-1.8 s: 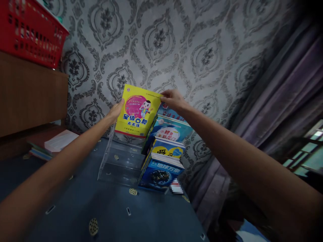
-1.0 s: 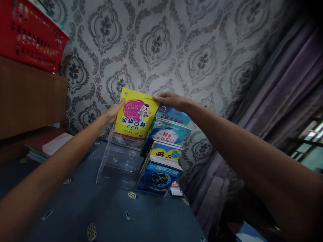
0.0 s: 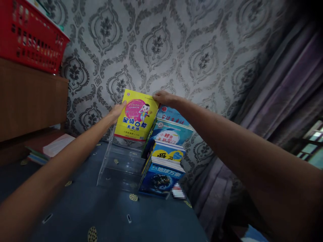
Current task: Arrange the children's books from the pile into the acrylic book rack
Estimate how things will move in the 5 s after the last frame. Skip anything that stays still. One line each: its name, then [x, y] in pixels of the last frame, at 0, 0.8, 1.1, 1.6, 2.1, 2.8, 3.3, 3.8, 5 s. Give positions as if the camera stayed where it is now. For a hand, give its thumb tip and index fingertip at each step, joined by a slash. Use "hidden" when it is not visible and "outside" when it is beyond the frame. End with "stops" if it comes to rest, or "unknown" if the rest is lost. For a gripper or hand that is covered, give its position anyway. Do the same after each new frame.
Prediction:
left hand: [128, 100]/[132, 107] [125, 104]/[129, 111] [125, 104]/[128, 110] [131, 109]/[131, 110] stops
right hand: [152, 99]/[155, 102] [150, 97]/[155, 103] [150, 97]/[155, 103] [156, 101]/[161, 106] [163, 109]/[165, 106] [162, 112]/[167, 106] [163, 111]/[167, 107] [163, 111]/[168, 106] [167, 112]/[165, 103]

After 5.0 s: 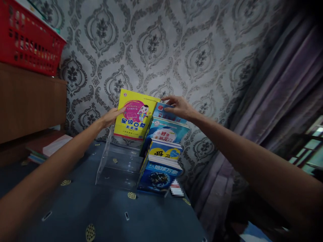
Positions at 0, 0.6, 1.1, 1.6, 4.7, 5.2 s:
orange-bordered hidden-picture book: [51, 145] [51, 145] [51, 145] [51, 145] [56, 155] [37, 205]
left hand: [127, 108]/[129, 112] [127, 108]/[128, 109] [126, 109]/[126, 110] [124, 108]/[125, 110] [65, 167]/[66, 159] [30, 234]/[49, 216]
right hand: [163, 110]/[161, 101] [176, 113]/[173, 106] [174, 144]/[168, 140] [170, 157]/[164, 156] unknown

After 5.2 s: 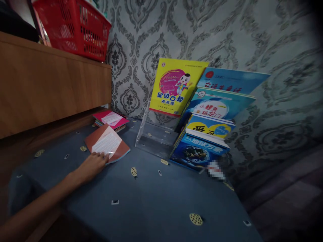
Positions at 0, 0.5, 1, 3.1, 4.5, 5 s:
orange-bordered hidden-picture book: [107, 144] [129, 182] [130, 181] [138, 192] [146, 174] [149, 194]
left hand: [104, 160]/[111, 156] [153, 226]/[152, 205] [122, 169]/[127, 164] [126, 200]/[122, 198] [130, 154]/[128, 160] [137, 164]/[127, 166]

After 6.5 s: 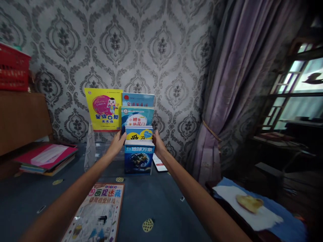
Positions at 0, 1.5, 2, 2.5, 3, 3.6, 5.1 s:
orange-bordered hidden-picture book: [98, 214] [98, 214] [90, 230] [89, 230] [85, 233] [88, 227] [70, 236]
right hand: [155, 129]/[144, 131] [154, 159]/[153, 163] [107, 203]/[110, 187] [114, 197]/[113, 184] [117, 195]/[115, 183] [122, 187]/[119, 179] [111, 193]/[106, 192]

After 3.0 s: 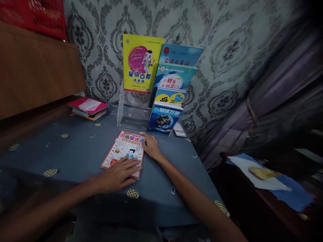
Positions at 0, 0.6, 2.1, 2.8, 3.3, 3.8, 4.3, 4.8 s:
orange-bordered hidden-picture book: [126, 153] [126, 151] [118, 151] [117, 152] [116, 146] [114, 146] [116, 143] [119, 144]
left hand: [134, 181]/[143, 169] [132, 174]/[136, 165] [140, 166]/[144, 157] [141, 160]/[138, 161] [137, 158]/[139, 153] [133, 159]/[132, 148] [131, 149]/[130, 152] [131, 149]/[132, 153]
right hand: [143, 141]/[142, 134] [147, 138]/[144, 132] [140, 138]/[136, 137] [140, 138]/[137, 142] [140, 141]/[136, 142] [138, 141]/[134, 142] [144, 142]/[140, 142] [144, 143]/[139, 143]

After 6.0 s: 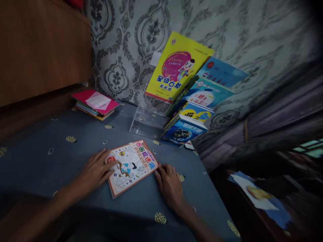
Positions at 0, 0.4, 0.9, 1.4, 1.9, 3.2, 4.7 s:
orange-bordered hidden-picture book: [130, 165] [132, 161] [134, 157] [134, 155] [138, 155] stops
left hand: [112, 168]/[117, 161] [115, 182]/[121, 169] [121, 176]/[125, 167] [125, 175]/[126, 166] [126, 175]/[126, 166] [142, 182]/[146, 177] [125, 157]/[124, 147]
right hand: [155, 171]/[156, 164] [149, 150]/[150, 143] [148, 144]/[149, 138] [148, 143]/[148, 139] [152, 180]/[146, 173] [155, 172]/[150, 174] [156, 189]/[150, 185]

